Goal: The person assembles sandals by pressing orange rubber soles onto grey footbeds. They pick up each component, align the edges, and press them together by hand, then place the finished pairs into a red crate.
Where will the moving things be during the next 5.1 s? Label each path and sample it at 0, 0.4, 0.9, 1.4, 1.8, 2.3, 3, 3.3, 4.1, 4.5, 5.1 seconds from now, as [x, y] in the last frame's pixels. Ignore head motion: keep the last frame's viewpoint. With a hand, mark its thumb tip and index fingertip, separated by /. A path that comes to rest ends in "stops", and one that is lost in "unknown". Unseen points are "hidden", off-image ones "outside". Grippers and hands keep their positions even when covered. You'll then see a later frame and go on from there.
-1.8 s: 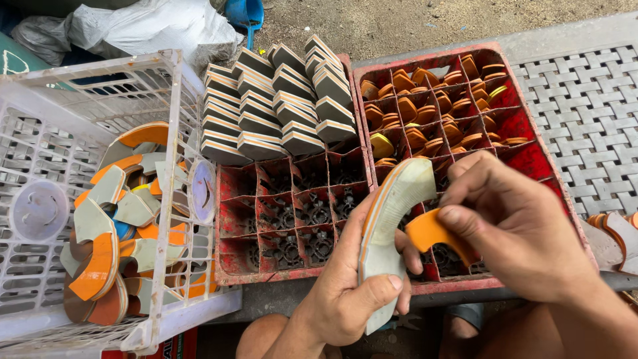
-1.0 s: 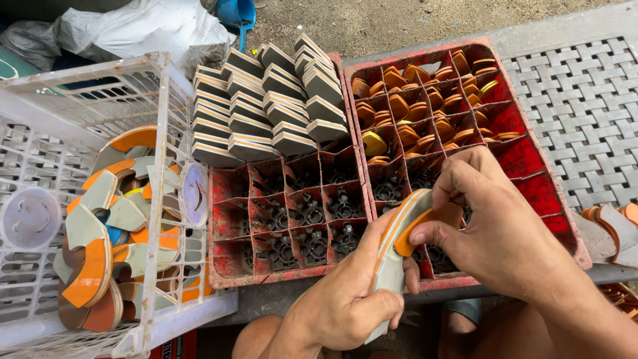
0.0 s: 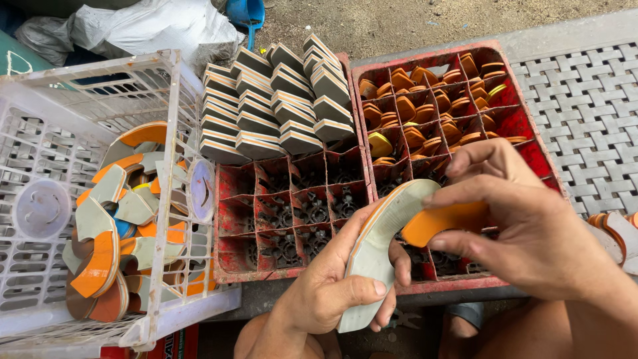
grey layered footbed: [373, 251] [376, 262] [378, 263] [386, 265] [387, 257] [393, 261] [390, 265] [390, 264] [389, 264] [390, 263] [389, 221]
curved orange rubber sole: [445, 219] [416, 222] [415, 221] [421, 214] [419, 190] [417, 193] [417, 197] [415, 195] [415, 195] [417, 195] [411, 212]
left hand: [381, 285]/[395, 200] [385, 283]/[404, 206] [388, 279]/[407, 206] [376, 238]/[412, 209] [368, 218]/[412, 212] [375, 227]/[408, 210] [355, 221]/[402, 203] [379, 235]/[400, 216] [376, 233]/[398, 219] [374, 231]/[399, 217] [397, 246]/[394, 213]
right hand: [439, 240]/[430, 201] [420, 243]/[406, 210] [422, 240]/[407, 217] [432, 236]/[418, 179] [428, 214]/[430, 150] [444, 219]/[435, 153] [448, 222]/[435, 160] [440, 217]/[435, 159] [441, 214]/[436, 161] [440, 216]/[437, 162] [442, 189]/[426, 173]

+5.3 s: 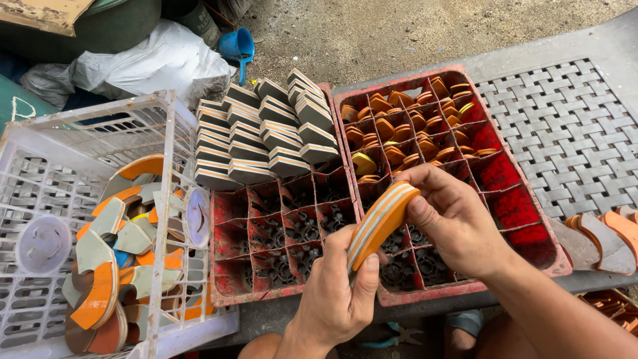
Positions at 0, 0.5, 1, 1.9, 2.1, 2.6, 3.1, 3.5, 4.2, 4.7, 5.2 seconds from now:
grey layered footbed: [369, 233] [373, 230] [373, 242] [376, 248] [375, 244] [372, 235] [69, 246] [124, 218] stops
curved orange rubber sole: [387, 224] [390, 225] [389, 239] [391, 248] [388, 243] [383, 238] [48, 185] [141, 193] stops
grey layered footbed: [319, 154] [319, 154] [319, 154] [319, 154] [319, 154] [319, 154] [319, 154] [319, 154] [319, 154] [319, 153] [408, 221]
left hand: [374, 258]/[367, 227] [375, 256]/[373, 231] [379, 256]/[373, 237] [388, 258]/[368, 233] [386, 258]/[368, 225] [368, 244]/[363, 231] [44, 181]/[52, 195] [99, 199]/[85, 188] [267, 187]/[249, 188] [316, 144]/[304, 148] [434, 239]/[408, 218]
right hand: [411, 200]/[395, 186] [407, 202]/[397, 191] [405, 228]/[392, 210] [401, 252]/[385, 226] [395, 251]/[381, 224] [378, 240]/[375, 222] [433, 187]/[429, 168] [461, 163]/[472, 159] [454, 194]/[464, 190] [428, 201]/[438, 195] [399, 244]/[406, 184]

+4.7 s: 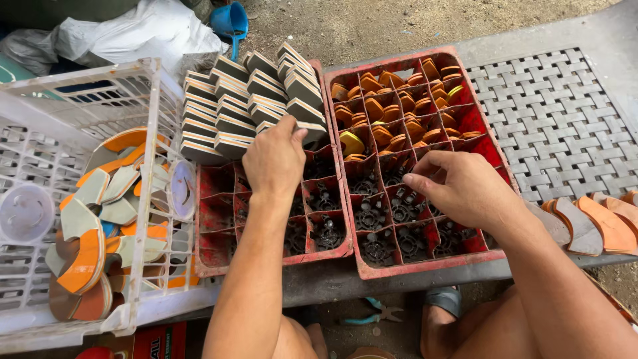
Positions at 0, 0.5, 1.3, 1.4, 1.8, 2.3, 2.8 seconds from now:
grey layered footbed: [307, 134] [381, 195] [273, 152] [273, 153] [278, 155] [308, 176] [371, 180]
curved yellow rubber sole: [351, 144] [351, 144] hidden hidden hidden [364, 194] [332, 195]
left hand: [304, 124]/[292, 128] [399, 208]/[378, 189] [273, 171]/[283, 166] [273, 172]/[283, 166] [275, 175]/[285, 171] [303, 204]/[323, 190] [333, 212]/[343, 182]
right hand: [408, 183]/[419, 179] [372, 218]/[380, 159] [351, 144]/[347, 140] [351, 146]/[348, 142] [361, 146]/[358, 147] [369, 164]/[367, 158] [354, 194]/[348, 184]

